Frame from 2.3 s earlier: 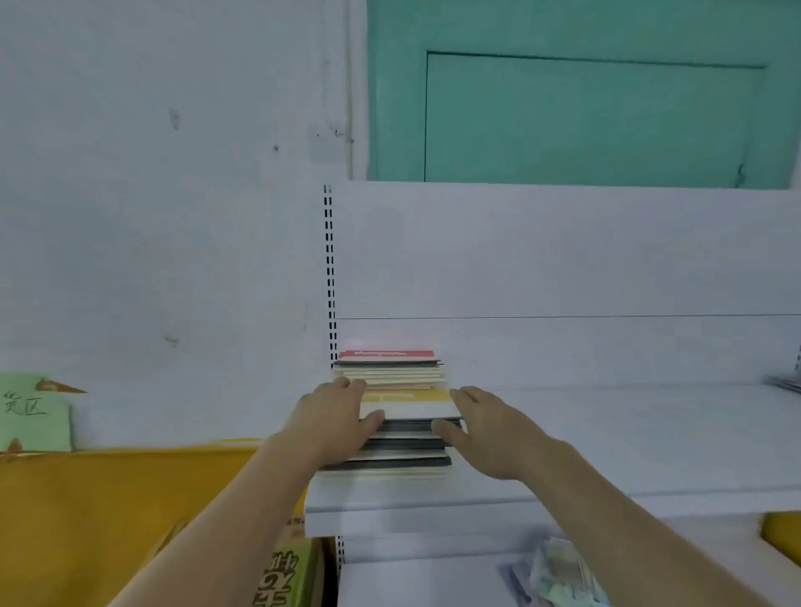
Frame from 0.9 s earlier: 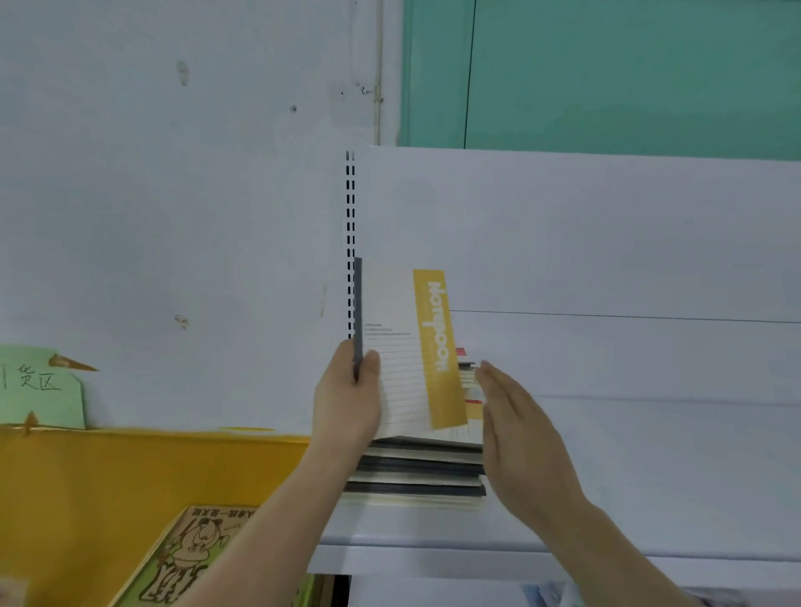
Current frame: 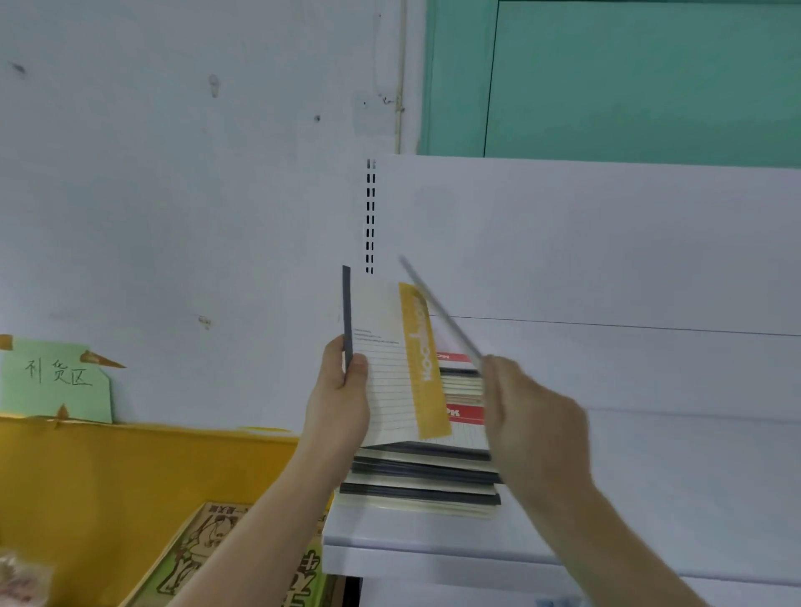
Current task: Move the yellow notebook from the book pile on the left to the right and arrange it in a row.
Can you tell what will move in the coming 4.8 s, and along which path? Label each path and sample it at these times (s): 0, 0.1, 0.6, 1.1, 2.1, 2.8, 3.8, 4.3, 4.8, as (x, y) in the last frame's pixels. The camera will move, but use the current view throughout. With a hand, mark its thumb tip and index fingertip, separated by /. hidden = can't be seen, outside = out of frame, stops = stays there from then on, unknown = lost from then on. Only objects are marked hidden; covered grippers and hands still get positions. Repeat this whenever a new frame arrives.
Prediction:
yellow and white notebooks: (393, 360) (411, 343) (450, 361) (711, 410) outside outside outside outside outside
left hand: (356, 349)/(362, 329) (377, 344)/(385, 331) (405, 353)/(407, 337) (674, 426)/(673, 383) outside outside outside outside outside
right hand: (493, 366)/(493, 380) (442, 400)/(442, 405) (492, 408)/(535, 356) (763, 472)/outside outside outside outside outside outside

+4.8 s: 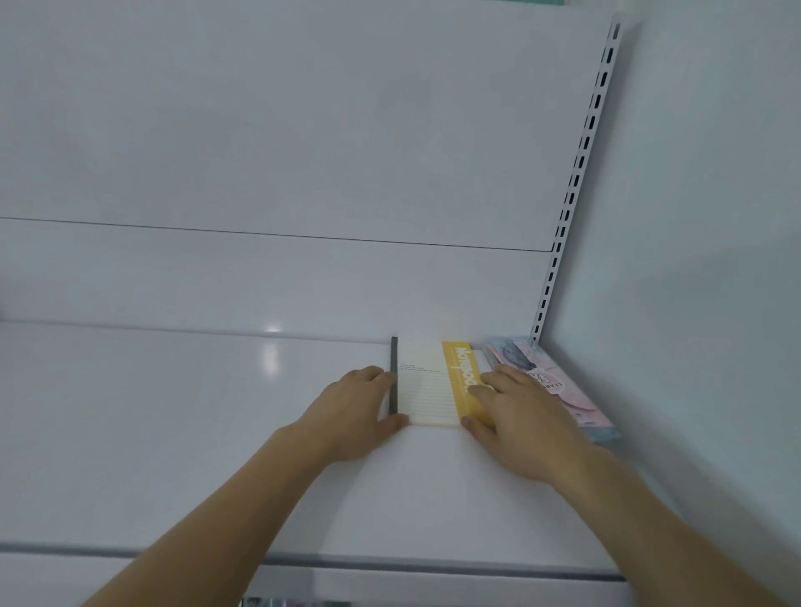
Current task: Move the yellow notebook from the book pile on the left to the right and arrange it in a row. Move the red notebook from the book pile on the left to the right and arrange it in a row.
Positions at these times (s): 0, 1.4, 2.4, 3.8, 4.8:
left hand: (407, 411)/(398, 371) outside outside outside outside
right hand: (463, 415)/(472, 392) outside outside outside outside

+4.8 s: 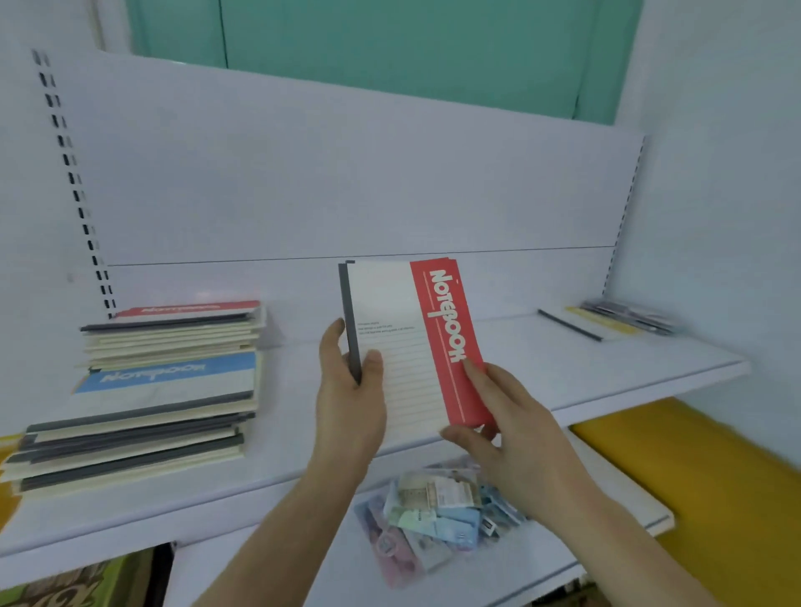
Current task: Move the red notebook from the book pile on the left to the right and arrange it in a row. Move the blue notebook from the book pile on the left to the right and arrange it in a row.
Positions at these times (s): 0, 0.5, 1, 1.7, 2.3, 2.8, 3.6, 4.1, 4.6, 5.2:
red and white notebooks: (413, 348) (581, 337) (555, 326) (536, 337) (537, 336) (534, 336) (542, 330) stops
blue and white notebooks: (156, 389) (156, 389) (156, 389) (156, 389) (156, 389) (156, 389) (156, 389) (156, 389) (156, 389) (162, 361)
left hand: (372, 348)/(353, 315) (617, 361)/(582, 313) (568, 347)/(545, 317) (555, 346)/(533, 339) (555, 344)/(536, 339) (553, 345)/(535, 340) (517, 354)/(484, 333) (317, 446)/(269, 420) (158, 410)/(119, 385) (94, 386)/(80, 357)
right hand: (444, 427)/(464, 352) (633, 389)/(642, 356) (596, 341)/(597, 330) (585, 339)/(573, 341) (583, 338)/(588, 342) (585, 339)/(584, 343) (555, 357)/(531, 329) (383, 440)/(354, 392) (210, 400)/(214, 388) (211, 367)/(222, 377)

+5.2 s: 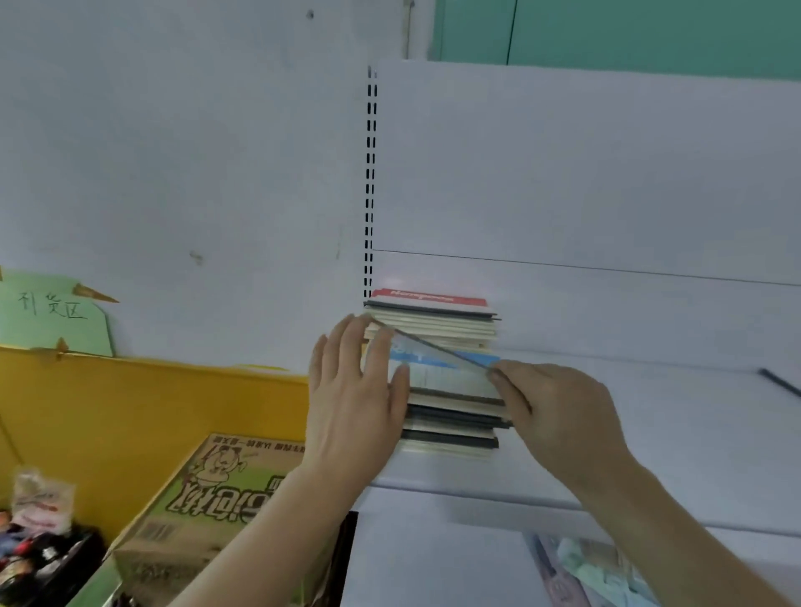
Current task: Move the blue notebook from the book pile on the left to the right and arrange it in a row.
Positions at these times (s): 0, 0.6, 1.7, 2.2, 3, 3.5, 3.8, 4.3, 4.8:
blue and white notebooks: (434, 349) (425, 348) (452, 337) (542, 377) outside (784, 412) (762, 410) (754, 407) (747, 407)
left hand: (400, 364)/(386, 334) (383, 343)/(382, 316) (416, 344)/(415, 304) (494, 372)/(489, 316) outside outside/(773, 391) (794, 437)/(743, 424) (793, 434)/(749, 425) (791, 431)/(749, 409)
right hand: (502, 373)/(496, 381) (490, 399)/(489, 358) (414, 423)/(426, 369) (549, 496)/(619, 396) outside outside outside outside outside

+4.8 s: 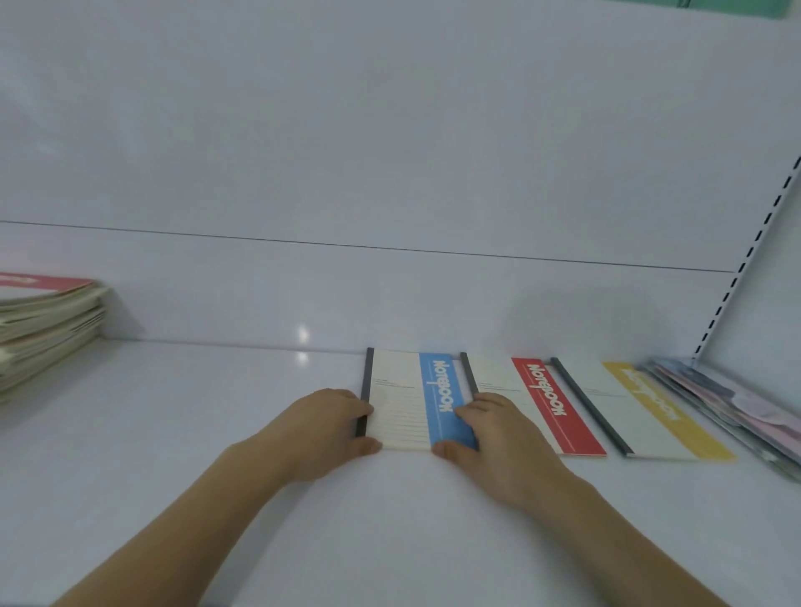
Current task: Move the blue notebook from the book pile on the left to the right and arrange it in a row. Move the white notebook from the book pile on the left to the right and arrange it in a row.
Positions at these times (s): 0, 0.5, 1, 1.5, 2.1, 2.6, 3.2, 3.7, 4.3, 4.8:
blue and white notebooks: (416, 400) (417, 400) (430, 394) stops
left hand: (382, 437)/(374, 407) (380, 438)/(368, 417) (278, 419)/(270, 381) outside outside outside outside outside outside outside
right hand: (432, 439)/(457, 426) (435, 439)/(452, 407) (326, 452)/(354, 385) outside outside outside outside outside outside outside

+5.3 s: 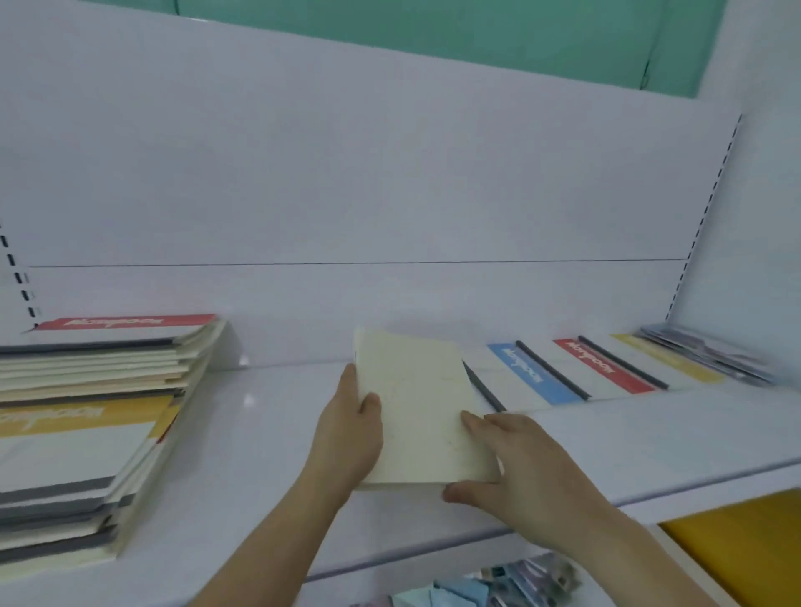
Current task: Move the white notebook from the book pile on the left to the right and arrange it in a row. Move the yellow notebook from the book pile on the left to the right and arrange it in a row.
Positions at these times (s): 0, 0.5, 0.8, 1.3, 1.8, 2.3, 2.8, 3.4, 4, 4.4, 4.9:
plain cream-white notebooks: (419, 408) (427, 385) (424, 384) stops
yellow and white notebook: (69, 448) (69, 448) (69, 448) (69, 448) (69, 448) (69, 448) (69, 448) (69, 448) (98, 382) (74, 436) outside
left hand: (366, 388)/(368, 363) (398, 379)/(379, 378) (424, 413)/(385, 390) (410, 418)/(376, 409) (404, 418)/(381, 403) (408, 419)/(386, 412) (376, 393)/(357, 368) (39, 462)/(19, 434) outside outside outside
right hand: (439, 483)/(457, 406) (452, 419)/(459, 394) (451, 413)/(451, 384) (450, 410)/(452, 386) (452, 411)/(456, 392) (458, 410)/(461, 392) (417, 407)/(413, 367) (67, 485)/(111, 408) (43, 420)/(91, 434) outside (38, 512)/(72, 466)

